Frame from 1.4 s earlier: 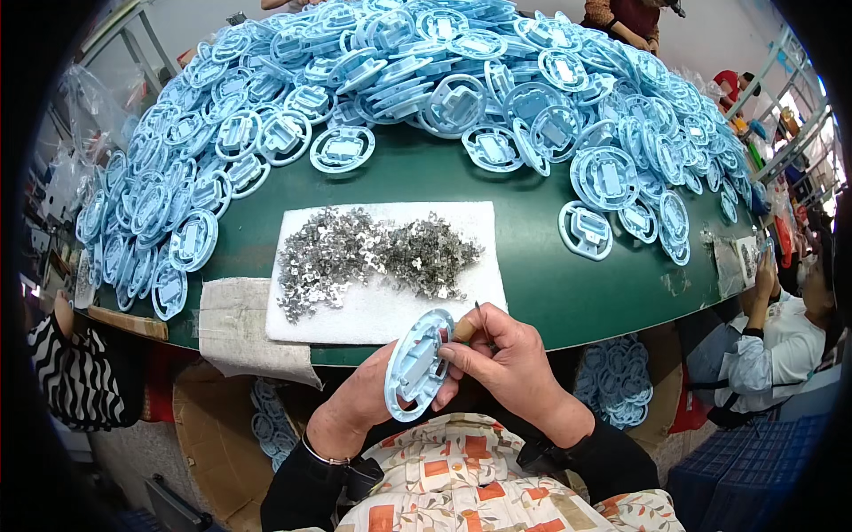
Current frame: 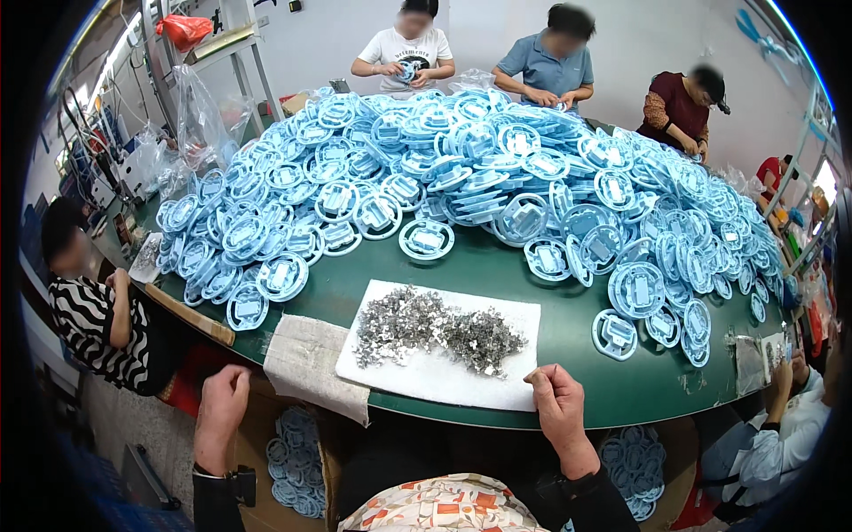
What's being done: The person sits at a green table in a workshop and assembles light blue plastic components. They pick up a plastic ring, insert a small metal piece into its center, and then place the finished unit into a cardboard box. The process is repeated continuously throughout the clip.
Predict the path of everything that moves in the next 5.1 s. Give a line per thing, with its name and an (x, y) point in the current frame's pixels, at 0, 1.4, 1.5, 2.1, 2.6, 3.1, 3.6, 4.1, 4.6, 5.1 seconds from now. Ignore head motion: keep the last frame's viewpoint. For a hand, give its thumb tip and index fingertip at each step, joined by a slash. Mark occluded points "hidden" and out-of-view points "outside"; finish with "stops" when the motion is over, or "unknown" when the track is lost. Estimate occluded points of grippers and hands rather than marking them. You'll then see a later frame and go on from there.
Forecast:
light blue plastic ring: (426, 241) (479, 382) (472, 406) (432, 436) (416, 425) (429, 397) (448, 386) stops
thin metal pick tool: hidden hidden hidden (453, 354) (434, 345) (494, 340) (490, 348) (487, 356) (484, 363) hidden
left hand: (244, 377)/(244, 378) (464, 362)/(480, 357) (454, 381)/(472, 378) (448, 429)/(457, 428) (438, 421)/(449, 422) (427, 382)/(448, 375) (439, 368)/(451, 361) stops
right hand: (536, 374)/(530, 382) (521, 392)/(511, 390) (519, 412)/(510, 412) (457, 361)/(456, 352) (446, 351)/(444, 343) (468, 355)/(471, 357) (479, 386)/(484, 379) (475, 380)/(486, 377) (475, 370)/(481, 369) (499, 402)/(475, 374)

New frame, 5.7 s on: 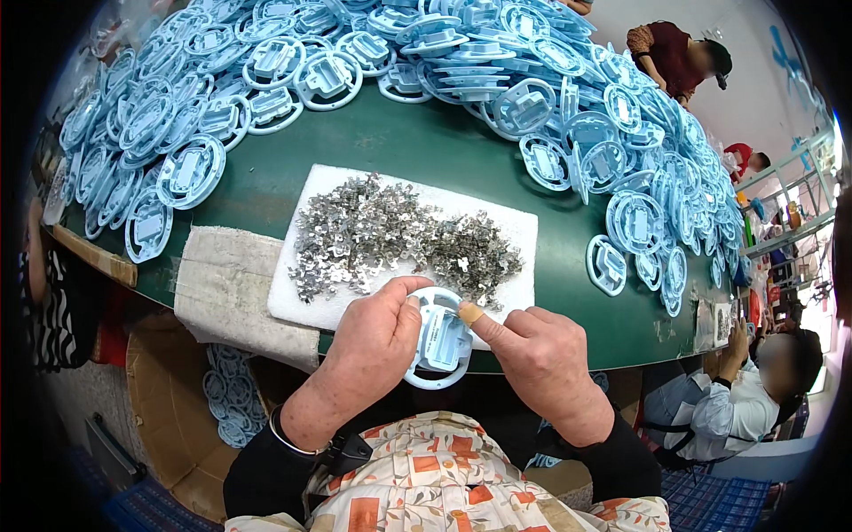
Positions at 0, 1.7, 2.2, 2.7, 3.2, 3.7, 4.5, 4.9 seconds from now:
light blue plastic ring: (435, 338) (436, 338) (435, 339) (457, 358) (484, 380) (439, 359) (478, 388) (464, 378)
thin metal pick tool: hidden hidden (481, 323) (504, 325) (527, 327) hidden hidden (499, 307)
left hand: (414, 299)/(427, 290) (411, 301)/(424, 292) (411, 302)/(423, 294) (429, 318)/(450, 301) (464, 357)/(488, 317) (439, 356)/(472, 309) (473, 376)/(478, 340) (467, 347)/(471, 339)
right hand: (503, 342)/(470, 306) (507, 338)/(473, 308) (494, 341)/(465, 309) (497, 336)/(483, 326) (524, 349)/(496, 342) (482, 380)/(475, 345) (508, 399)/(497, 385) (504, 318)/(509, 307)

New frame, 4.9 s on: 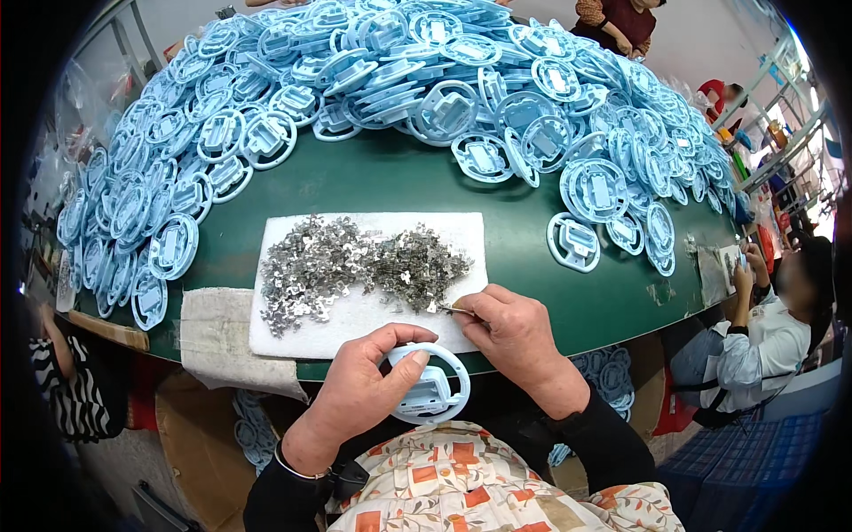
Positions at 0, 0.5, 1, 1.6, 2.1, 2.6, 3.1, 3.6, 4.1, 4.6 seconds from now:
light blue plastic ring: (427, 383) (446, 392) (428, 356) (427, 356) (429, 356) (431, 357) (440, 383) (393, 361) (407, 417) (369, 422)
thin metal pick tool: (457, 310) (492, 322) (508, 342) (452, 345) (455, 345) (495, 333) (494, 332) (470, 339) (438, 333) (355, 315)
small metal clip: (434, 307) (460, 335) (468, 342) hidden hidden hidden hidden hidden hidden hidden
left hand: (421, 354)/(430, 346) (453, 341)/(449, 344) (425, 347)/(416, 320) (427, 343)/(415, 322) (428, 344)/(416, 322) (423, 348)/(414, 319) (430, 371)/(441, 328) (378, 326)/(430, 328) (391, 404)/(405, 365) (352, 400)/(372, 376)
right hand: (464, 319)/(466, 308) (472, 342)/(471, 331) (480, 350)/(483, 342) (463, 352)/(465, 346) (467, 353)/(469, 344) (469, 339)/(473, 325) (464, 344)/(452, 355) (420, 341)/(427, 315) (403, 338)/(398, 321) (360, 319)/(358, 311)

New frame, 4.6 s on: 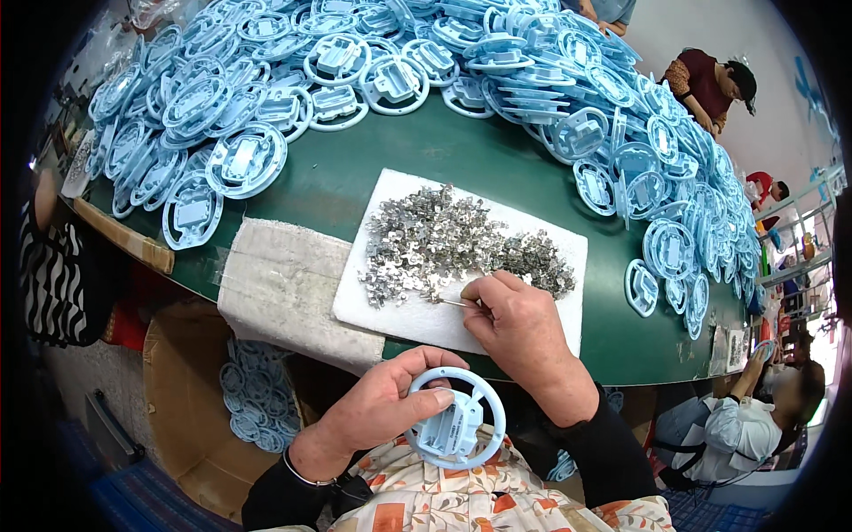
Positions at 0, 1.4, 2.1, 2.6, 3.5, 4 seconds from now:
light blue plastic ring: (454, 418) (453, 362) (498, 357) stops
thin metal pick tool: (461, 303) (522, 322) (568, 346) (525, 346) hidden hidden
left hand: (448, 394)/(462, 370) (468, 315)/(467, 305) (488, 326)/(492, 314) (490, 325)/(494, 315) stops
right hand: (465, 308)/(467, 300) (518, 340)/(536, 337) (554, 357)/(557, 353) (526, 354)/(535, 347) (546, 363)/(528, 339) (548, 358)/(527, 338)

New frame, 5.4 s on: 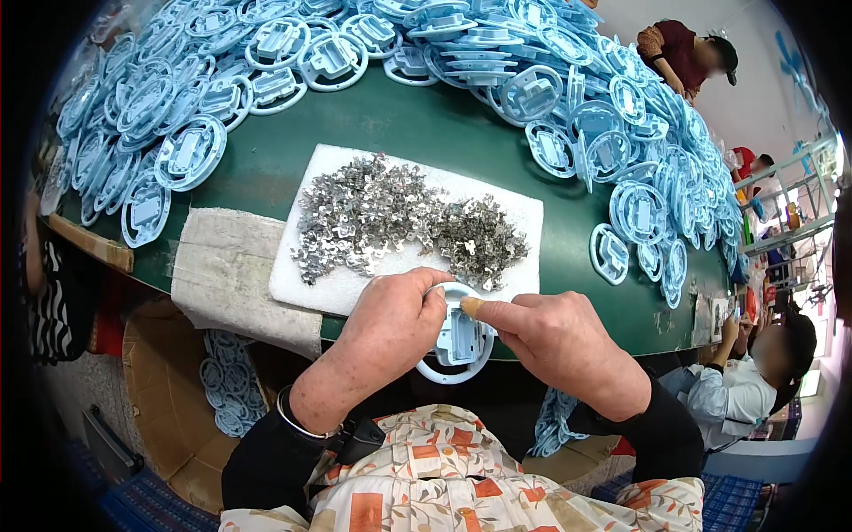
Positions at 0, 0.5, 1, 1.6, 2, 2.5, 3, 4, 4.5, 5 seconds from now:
light blue plastic ring: (453, 332) (448, 331) (480, 357) (449, 336) (461, 351) (359, 368) hidden hidden hidden hidden
light blue plastic ring: (531, 94) (531, 94) (531, 94) (531, 94) (531, 94) (531, 94) (531, 94) (491, 107) (569, 116) (504, 329)
thin metal pick tool: hidden hidden (523, 306) (539, 322) (519, 305) hidden hidden hidden hidden (569, 324)
left hand: (435, 292)/(439, 282) (434, 290)/(438, 278) (459, 318)/(475, 299) (463, 324)/(496, 301) (472, 345)/(493, 315) (346, 329)/(439, 338) (167, 347)/(180, 361) (493, 127)/(474, 89) (584, 139)/(556, 124) (486, 308)/(495, 305)
right hand: (504, 333)/(474, 308) (493, 334)/(490, 326) (521, 325)/(504, 309) (527, 330)/(515, 322) (490, 333)/(499, 326) (540, 314)/(535, 323) (553, 295)/(546, 304) (533, 315)/(535, 315) (554, 300)/(545, 301) (549, 331)/(536, 341)

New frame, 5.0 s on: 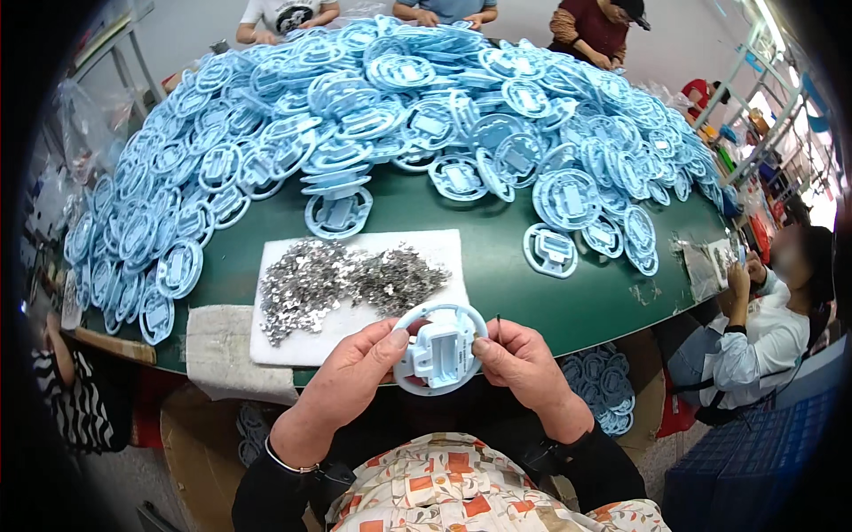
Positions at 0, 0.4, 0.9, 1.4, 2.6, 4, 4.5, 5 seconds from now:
light blue plastic ring: (438, 348) (416, 352) (395, 419) (360, 404) (391, 316) (407, 357) stops
thin metal pick tool: (498, 329) (468, 330) (353, 323) (348, 305) (470, 319) (439, 330) (423, 330) hidden
small metal clip: hidden hidden hidden (335, 321) (441, 343) hidden hidden hidden
left hand: (398, 332)/(422, 330) (371, 335)/(395, 326) (377, 392)/(395, 388) (333, 360)/(354, 361) (353, 314)/(357, 299) (413, 360)/(399, 331) (413, 359)/(396, 327) (414, 357)/(397, 324)
right hand: (477, 339)/(472, 352) (451, 344)/(450, 356) (352, 331)/(343, 319) (346, 323)/(347, 312) (453, 340)/(449, 343) (433, 340)/(438, 333) (434, 340)/(430, 326) (459, 355)/(427, 326)

